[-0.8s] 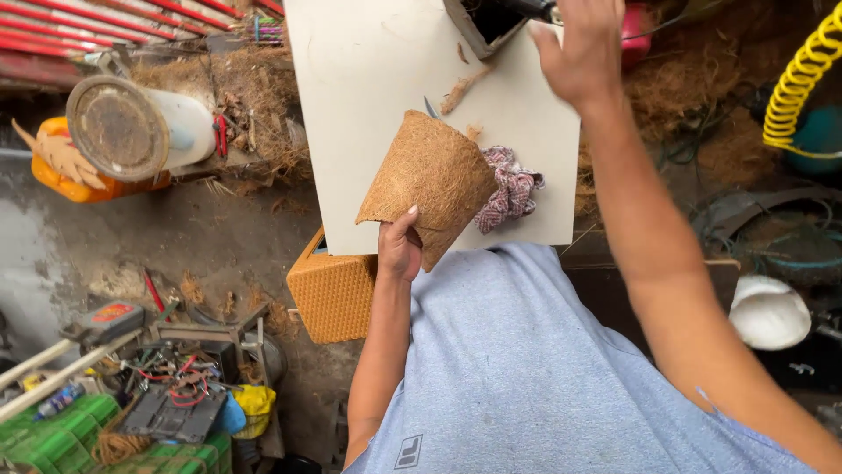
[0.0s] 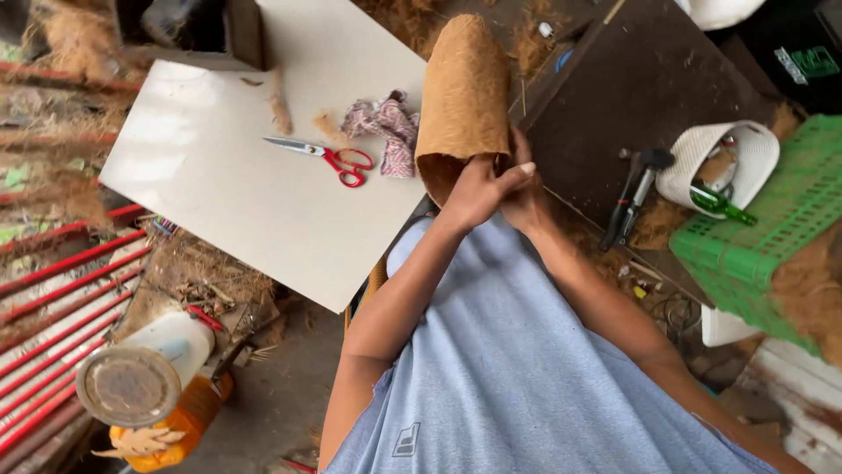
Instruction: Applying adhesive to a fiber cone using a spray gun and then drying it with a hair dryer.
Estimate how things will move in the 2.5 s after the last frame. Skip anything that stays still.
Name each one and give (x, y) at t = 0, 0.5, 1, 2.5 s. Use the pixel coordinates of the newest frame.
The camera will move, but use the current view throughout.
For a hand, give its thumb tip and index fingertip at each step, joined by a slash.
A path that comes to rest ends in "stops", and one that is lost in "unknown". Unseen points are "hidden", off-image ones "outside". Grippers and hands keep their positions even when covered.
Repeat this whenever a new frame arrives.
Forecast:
brown coconut fiber cone: (464, 105) (583, 120) (699, 141) (633, 175)
left hand: (533, 164)/(509, 140) (598, 237)/(602, 218) (669, 178)/(620, 157) (641, 183)/(604, 152)
right hand: (487, 165)/(509, 114) (575, 179)/(585, 184) (681, 198)/(683, 183) (632, 199)/(625, 198)

